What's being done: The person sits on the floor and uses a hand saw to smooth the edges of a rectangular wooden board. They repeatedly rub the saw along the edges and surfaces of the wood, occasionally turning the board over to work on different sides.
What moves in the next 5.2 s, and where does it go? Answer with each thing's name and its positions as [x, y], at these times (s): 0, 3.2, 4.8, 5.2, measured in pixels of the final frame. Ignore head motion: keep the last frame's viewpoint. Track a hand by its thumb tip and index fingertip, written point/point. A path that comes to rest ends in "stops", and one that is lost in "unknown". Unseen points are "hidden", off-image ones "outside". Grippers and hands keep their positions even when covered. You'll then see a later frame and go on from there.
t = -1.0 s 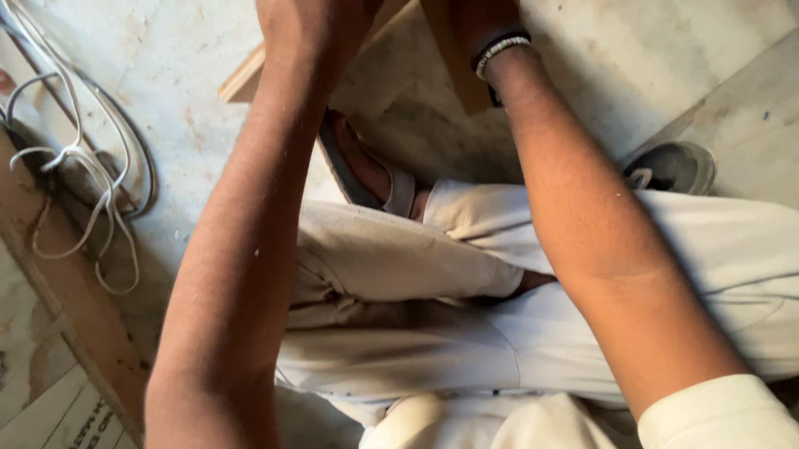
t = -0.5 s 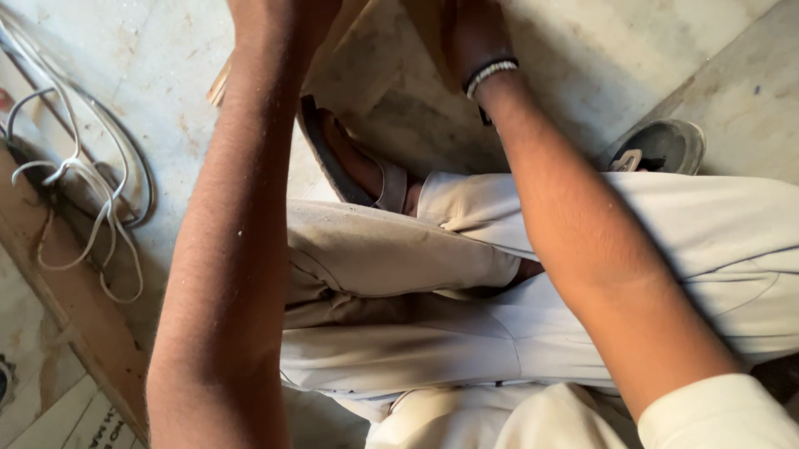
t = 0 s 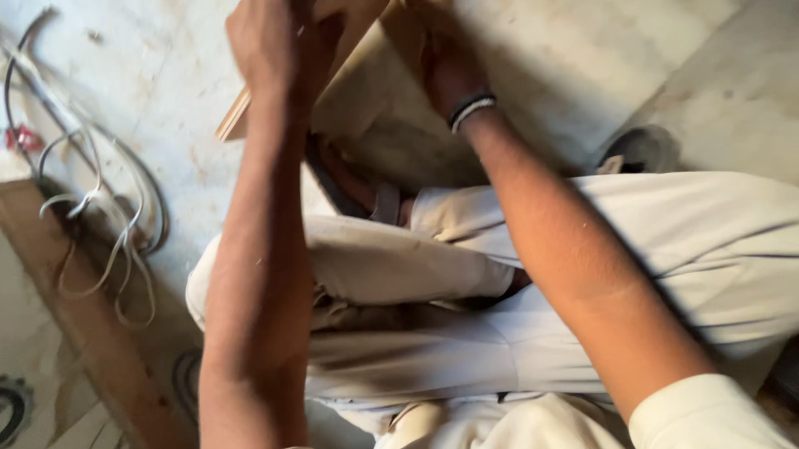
right hand: [426, 39]/[429, 30] outside outside outside

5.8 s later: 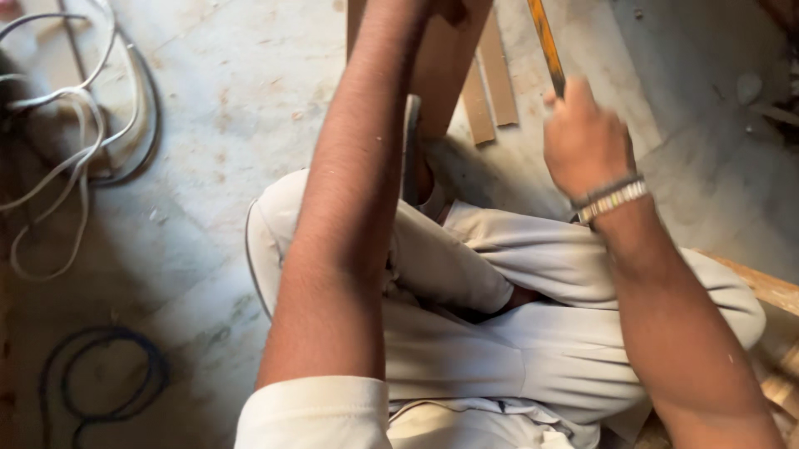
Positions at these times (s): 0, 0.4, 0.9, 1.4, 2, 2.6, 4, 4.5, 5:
rectangular wooden board: [437, 50] [455, 37] [455, 56] [462, 102] [642, 247] [642, 247] outside [661, 28] [682, 55]
hand saw with orange blade: [547, 47] outside hidden hidden [557, 106] [529, 81] outside outside outside
left hand: [483, 20]/[480, 19] [484, 13]/[482, 12] outside [505, 95]/[517, 53] outside unknown
right hand: [557, 101]/[566, 97] [536, 13]/[544, 11] outside [549, 128]/[572, 113] [526, 180]/[548, 163] [500, 144]/[508, 136] [556, 43]/[561, 45] [746, 131]/[753, 45] [710, 151]/[751, 31]

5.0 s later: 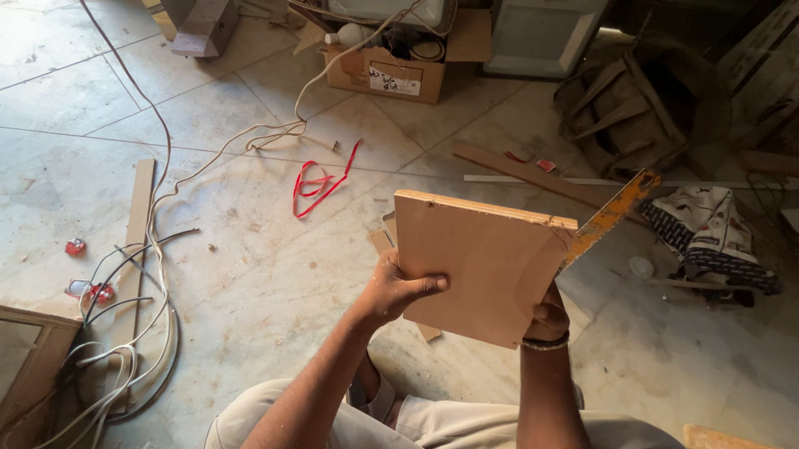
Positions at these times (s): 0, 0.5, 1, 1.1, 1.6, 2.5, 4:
rectangular wooden board: [481, 268] [473, 263] [439, 261] [441, 261] [448, 236] [420, 243] [398, 306]
hand saw with orange blade: [599, 227] [577, 256] [527, 307] [510, 323] [508, 338] [526, 273] [379, 318]
left hand: [445, 284]/[448, 268] [435, 279]/[431, 265] [428, 272]/[410, 246] [428, 274]/[431, 259] [423, 278]/[430, 267] [433, 282]/[406, 240] [404, 243]/[408, 262]
right hand: [537, 310]/[521, 248] [505, 279]/[513, 272] [474, 283]/[486, 277] [466, 286]/[481, 280] [461, 281]/[474, 282] [445, 282]/[455, 282] [393, 344]/[401, 352]

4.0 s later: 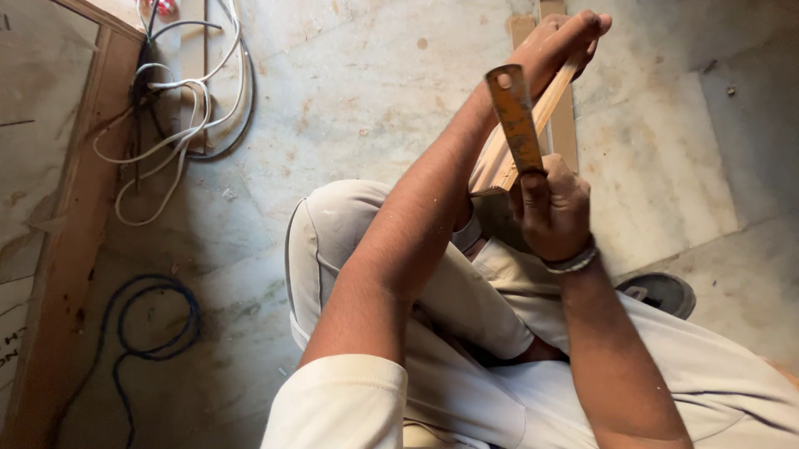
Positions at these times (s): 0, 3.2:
rectangular wooden board: [531, 118] [516, 138]
hand saw with orange blade: [519, 131] [565, 176]
left hand: [596, 22]/[577, 59] [516, 45]/[520, 39]
right hand: [527, 174]/[526, 185] [553, 208]/[576, 190]

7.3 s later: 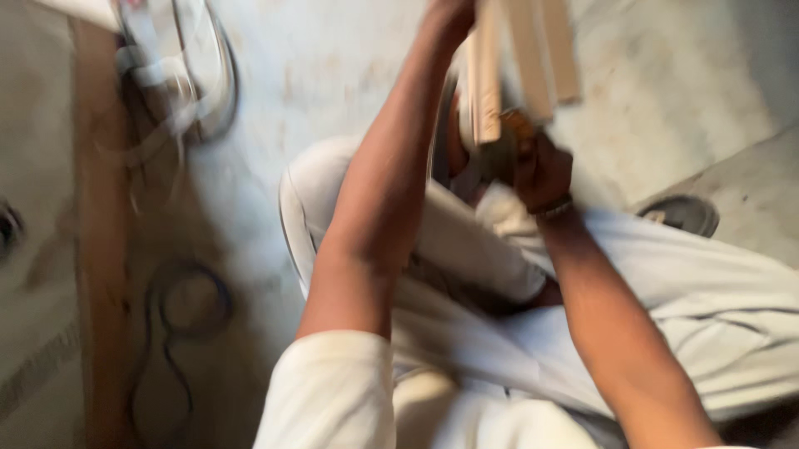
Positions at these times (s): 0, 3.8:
rectangular wooden board: [484, 69] [502, 83]
hand saw with orange blade: [521, 131] [547, 113]
left hand: outside/[482, 5] outside

